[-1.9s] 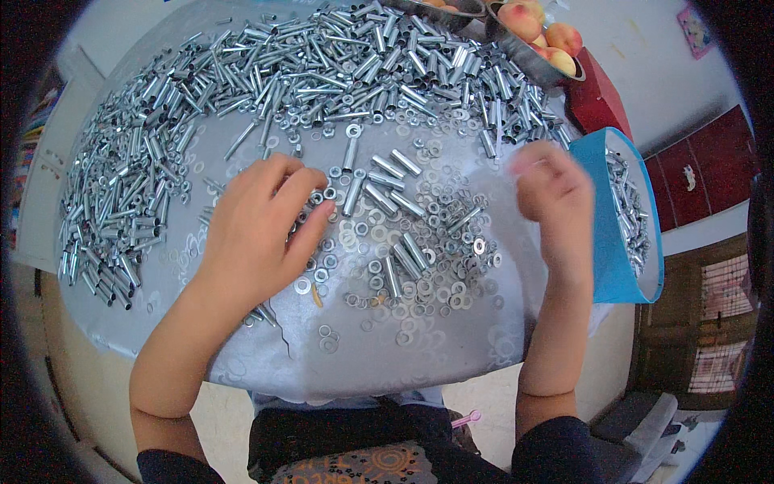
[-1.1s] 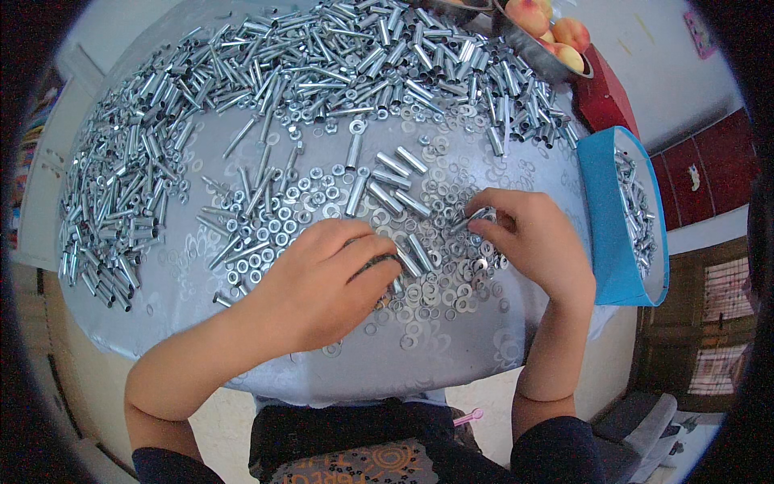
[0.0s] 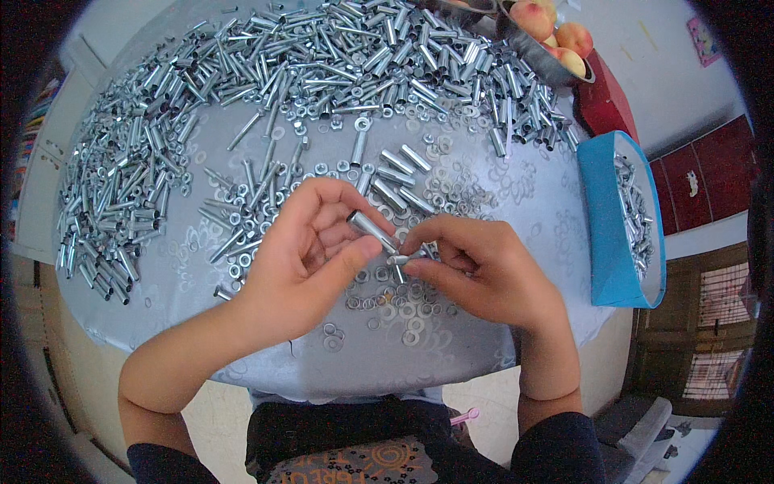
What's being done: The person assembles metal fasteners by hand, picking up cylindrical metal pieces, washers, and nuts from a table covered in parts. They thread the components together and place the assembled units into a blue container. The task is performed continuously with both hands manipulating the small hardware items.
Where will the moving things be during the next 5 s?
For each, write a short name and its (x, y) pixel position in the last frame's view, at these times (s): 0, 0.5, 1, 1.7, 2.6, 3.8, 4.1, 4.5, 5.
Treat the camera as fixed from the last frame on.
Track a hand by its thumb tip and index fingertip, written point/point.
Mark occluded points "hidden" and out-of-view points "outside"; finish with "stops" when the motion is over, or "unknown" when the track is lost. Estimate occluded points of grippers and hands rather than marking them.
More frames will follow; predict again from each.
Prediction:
hollow metal sleeve: (373, 231) (371, 265) (374, 243) (369, 256) (366, 257) stops
steel bolt: (398, 259) (412, 261) (371, 250) stops
left hand: (368, 244)/(364, 196) (382, 287)/(373, 232) (378, 268)/(367, 226) (371, 275)/(375, 250) (368, 269)/(373, 250) (369, 267)/(366, 246) stops
right hand: (414, 273)/(408, 249) (413, 275)/(408, 248) (387, 265)/(381, 240) (427, 251)/(410, 224) (401, 246)/(402, 226) (393, 267)/(392, 249) (401, 268)/(401, 250) (410, 268)/(409, 249) (403, 243)/(393, 222)

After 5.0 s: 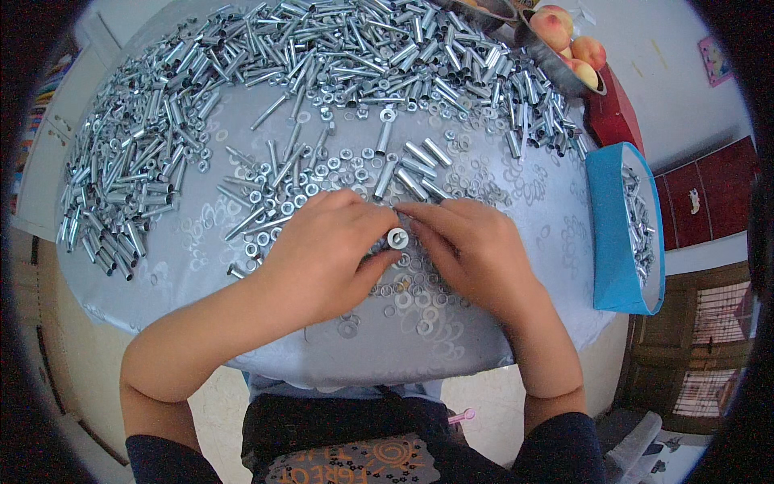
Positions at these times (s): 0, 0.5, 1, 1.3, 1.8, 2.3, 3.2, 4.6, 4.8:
small spring washer: hidden (404, 216) (408, 227) (398, 240) (401, 235) (402, 231) (404, 237) (404, 238) hidden
right hand: (422, 233)/(413, 212) (420, 228)/(416, 213) (417, 238)/(417, 225) (409, 256)/(410, 241) (416, 249)/(414, 232) (417, 244)/(416, 221) (454, 241)/(421, 201) (425, 241)/(407, 191) (416, 249)/(391, 210)

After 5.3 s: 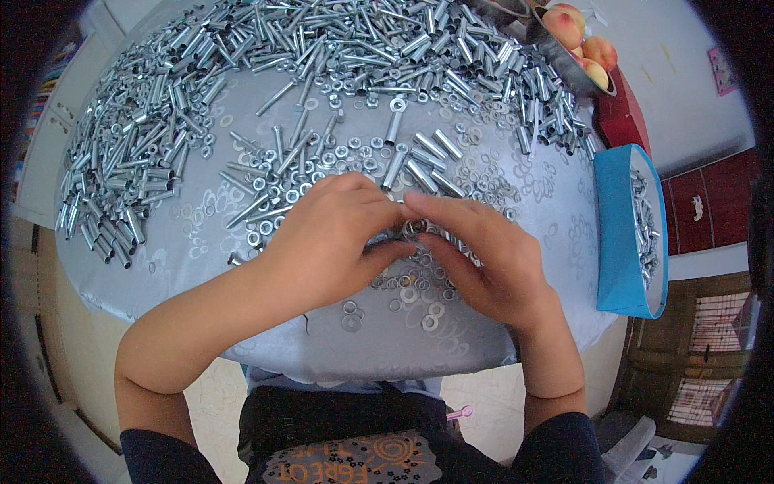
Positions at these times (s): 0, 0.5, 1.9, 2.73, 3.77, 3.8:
hollow metal sleeve: (388, 234) (389, 233) (391, 231) (417, 219) hidden hidden
steel bolt: (409, 229) (409, 228) (410, 230) (433, 219) hidden hidden
flat metal washer: (410, 229) (411, 228) (412, 232) (430, 218) hidden hidden
steel hex nut: (416, 225) (412, 225) (414, 228) (439, 220) hidden hidden
left hand: (402, 252)/(403, 223) (398, 254)/(398, 223) (401, 247)/(398, 225) (399, 236)/(411, 208) (412, 241)/(393, 234) (410, 236)/(391, 230)
right hand: (429, 243)/(409, 200) (452, 248)/(431, 190) (443, 254)/(419, 209) (437, 240)/(444, 209) (422, 265)/(436, 240) (423, 262)/(435, 236)

